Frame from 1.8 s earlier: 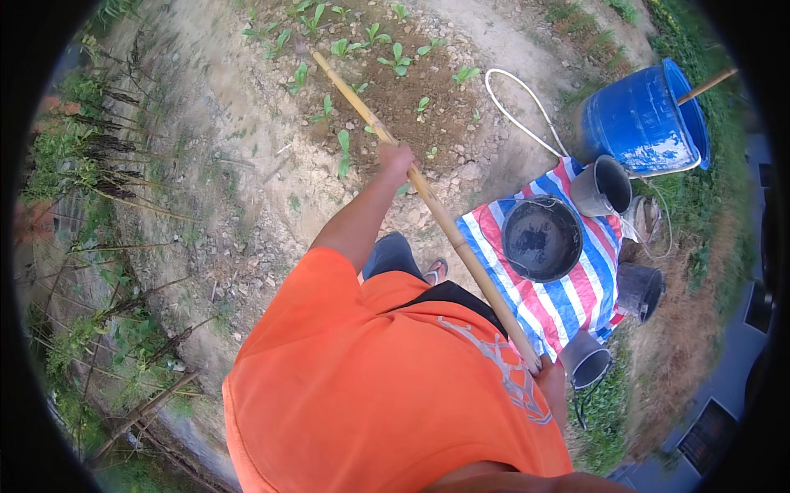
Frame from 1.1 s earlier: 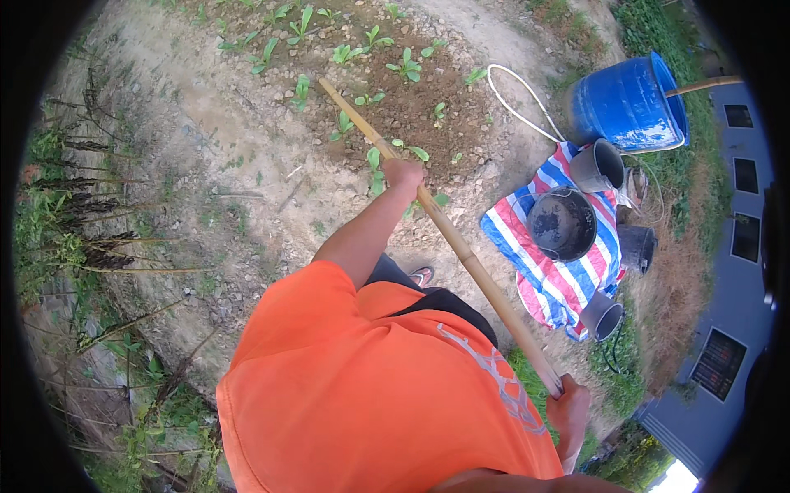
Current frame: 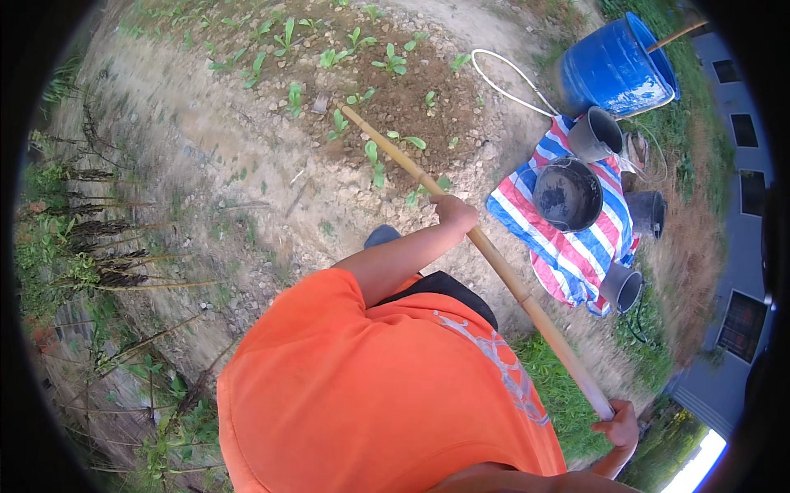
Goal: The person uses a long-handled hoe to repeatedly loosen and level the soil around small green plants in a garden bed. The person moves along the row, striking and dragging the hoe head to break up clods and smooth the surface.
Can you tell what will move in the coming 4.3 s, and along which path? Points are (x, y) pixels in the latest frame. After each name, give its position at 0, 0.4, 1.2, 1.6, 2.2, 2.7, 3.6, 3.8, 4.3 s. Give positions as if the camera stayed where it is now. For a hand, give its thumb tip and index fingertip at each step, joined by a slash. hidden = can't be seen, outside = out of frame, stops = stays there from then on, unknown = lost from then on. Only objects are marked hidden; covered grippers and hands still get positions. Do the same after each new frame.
long bamboo-handled hoe: (476, 237) (414, 200) (381, 144) (396, 170) (393, 200) (400, 203) (400, 218) (397, 183) (355, 179)
left hand: (463, 204)/(439, 198) (394, 148)/(378, 148) (381, 94)/(378, 95) (399, 126)/(394, 125) (394, 148)/(389, 148) (403, 158)/(396, 157) (402, 176)/(385, 170) (403, 139)/(396, 139) (361, 132)/(358, 135)
right hand: (591, 425)/(599, 416) (529, 377)/(533, 373) (458, 373)/(463, 371) (471, 401)/(474, 401) (461, 427)/(466, 423) (477, 447)/(482, 446) (446, 455)/(454, 451) (460, 431)/(466, 431) (391, 371)/(393, 371)

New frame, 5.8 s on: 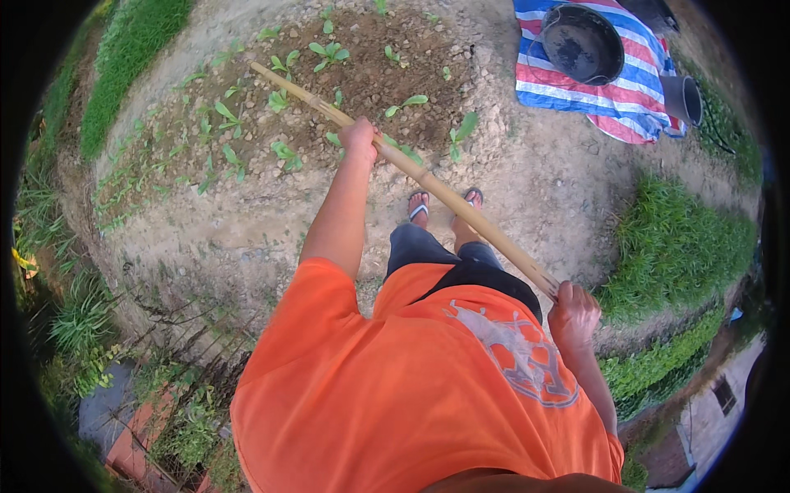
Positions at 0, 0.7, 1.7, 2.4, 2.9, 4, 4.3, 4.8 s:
long bamboo-handled hoe: (410, 168) (453, 173) (401, 147) (394, 154) (372, 149) (387, 127) (379, 120) (397, 144)
left hand: (367, 121)/(366, 124) (433, 140)/(427, 142) (392, 119)/(382, 123) (383, 122)/(377, 125) (365, 119)/(358, 123) (381, 98)/(365, 101) (375, 91)/(361, 95) (393, 112)/(376, 114)
right hand: (566, 296)/(566, 297) (594, 318)/(596, 318) (555, 278)/(556, 280) (524, 283)/(525, 284) (497, 274)/(498, 271) (504, 269)/(507, 263) (507, 259)/(511, 250) (513, 294)/(519, 288)

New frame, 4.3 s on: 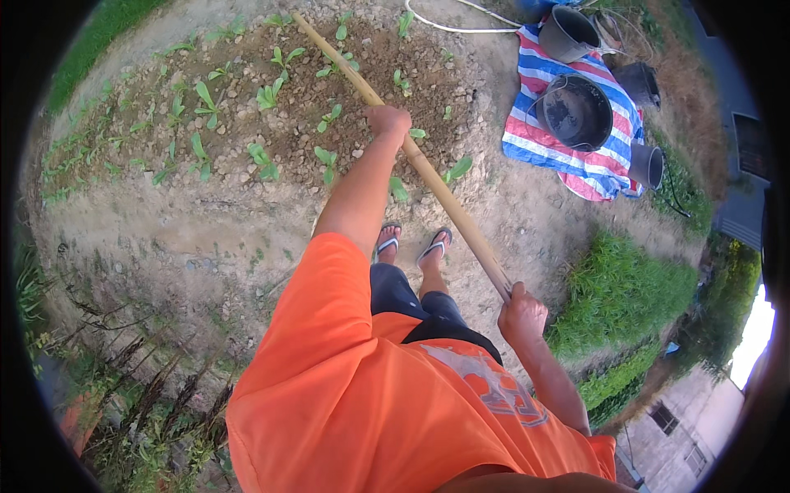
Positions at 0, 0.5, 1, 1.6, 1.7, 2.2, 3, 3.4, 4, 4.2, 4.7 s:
long bamboo-handled hoe: (411, 150) (424, 181) (435, 200) (415, 194) (415, 195) (408, 186) (460, 163) (409, 174) (391, 189) (369, 197) (345, 196)
left hand: (403, 117)/(385, 117) (417, 144)/(397, 141) (421, 163)/(403, 159) (402, 157)/(391, 159) (402, 156)/(395, 160) (390, 147)/(386, 152) (482, 168)/(467, 170) (385, 130)/(375, 135) (388, 163)/(371, 166) (370, 174)/(349, 176) (355, 175)/(333, 176)
right hand: (514, 307)/(520, 300) (515, 338)/(522, 333) (524, 355)/(531, 351) (531, 339)/(533, 339) (536, 345)/(538, 345) (540, 319)/(543, 320) (597, 332)/(602, 331) (521, 298)/(527, 293) (512, 329)/(517, 325) (496, 342)/(502, 337) (482, 359)/(490, 356)

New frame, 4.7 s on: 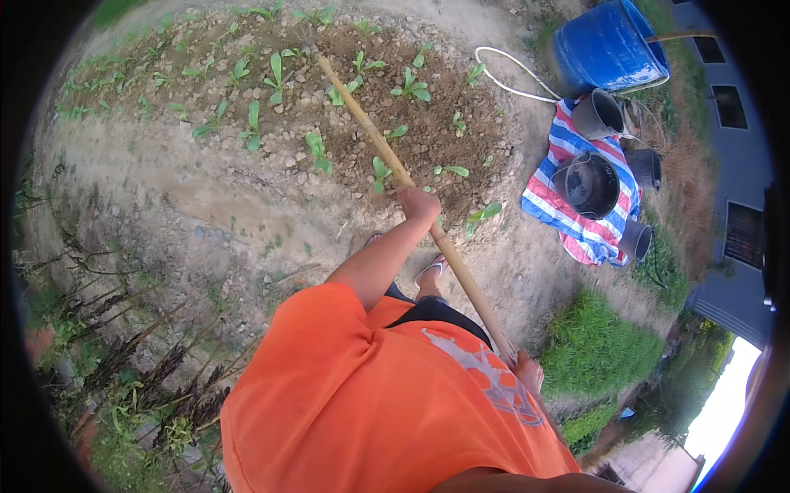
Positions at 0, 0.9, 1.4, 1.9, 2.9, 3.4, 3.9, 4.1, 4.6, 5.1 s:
long bamboo-handled hoe: (422, 210) (427, 228) (425, 229) (428, 229) (432, 204) (456, 236) (482, 264) (440, 239) (438, 249) (461, 260)
left hand: (429, 194)/(407, 190) (436, 220)/(413, 211) (422, 186)/(413, 185) (427, 187)/(407, 183) (421, 158)/(403, 156) (438, 188)/(423, 188) (463, 219)/(458, 220) (418, 186)/(411, 187) (414, 207)/(399, 200) (446, 220)/(429, 221)
right hand: (508, 363)/(515, 361) (511, 392)/(522, 390) (504, 403)/(515, 402) (519, 407)/(524, 403) (517, 394)/(522, 390) (556, 421)/(560, 417) (583, 431)/(586, 429) (532, 403)/(535, 400) (545, 410)/(546, 407) (578, 416)/(580, 414)

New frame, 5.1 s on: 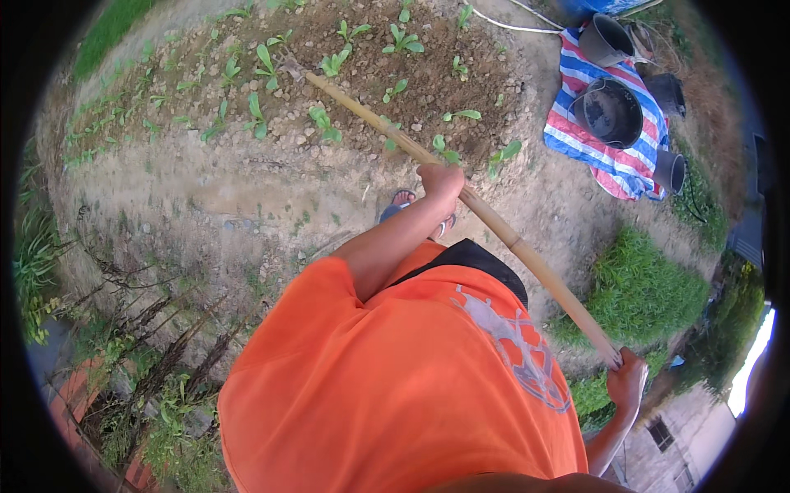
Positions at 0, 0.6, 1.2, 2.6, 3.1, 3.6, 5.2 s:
long bamboo-handled hoe: (472, 200) (475, 212) (507, 184) (504, 223) (502, 220) (498, 227) (542, 211)
left hand: (453, 161)/(438, 166) (427, 154)/(420, 151) (464, 129)/(458, 129) (473, 170)/(459, 169) (467, 164)/(461, 165) (466, 168)/(455, 166) (521, 177)/(511, 178)
right hand: (617, 369)/(619, 366) (623, 373)/(625, 371) (617, 337)/(618, 333) (609, 382)/(609, 377) (600, 381)/(601, 376) (589, 381)/(589, 377) (651, 371)/(650, 368)

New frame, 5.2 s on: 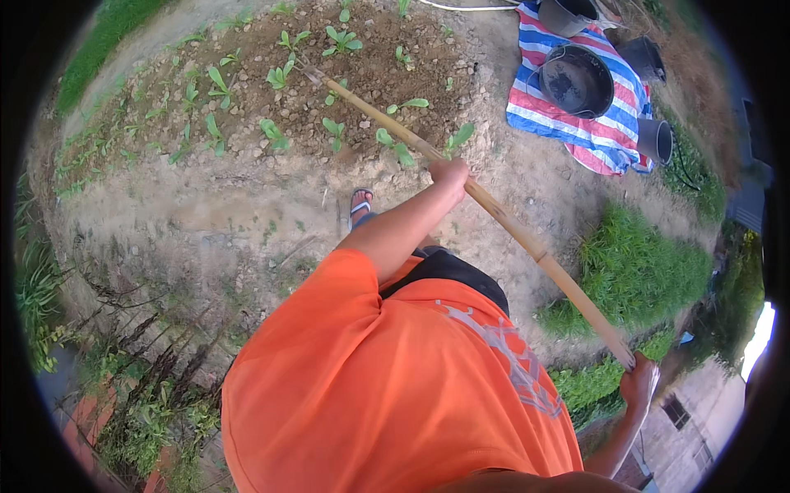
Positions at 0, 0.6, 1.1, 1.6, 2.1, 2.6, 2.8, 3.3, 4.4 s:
long bamboo-handled hoe: (479, 194) (455, 180) (451, 180) (445, 174) (476, 180) (474, 189) (470, 180) (453, 184) (481, 168)
left hand: (460, 160)/(450, 162) (396, 125)/(392, 123) (397, 124)/(392, 123) (387, 122)/(385, 122) (407, 117)/(403, 117) (441, 138)/(431, 137) (445, 130)/(437, 133) (430, 148)/(426, 153) (444, 144)/(440, 144)
right hand: (634, 372)/(633, 368) (611, 334)/(613, 330) (607, 329)/(610, 326) (599, 319)/(602, 316) (617, 325)/(621, 323) (608, 375)/(611, 370) (607, 382)/(613, 379) (644, 363)/(646, 363) (637, 261)/(639, 260)

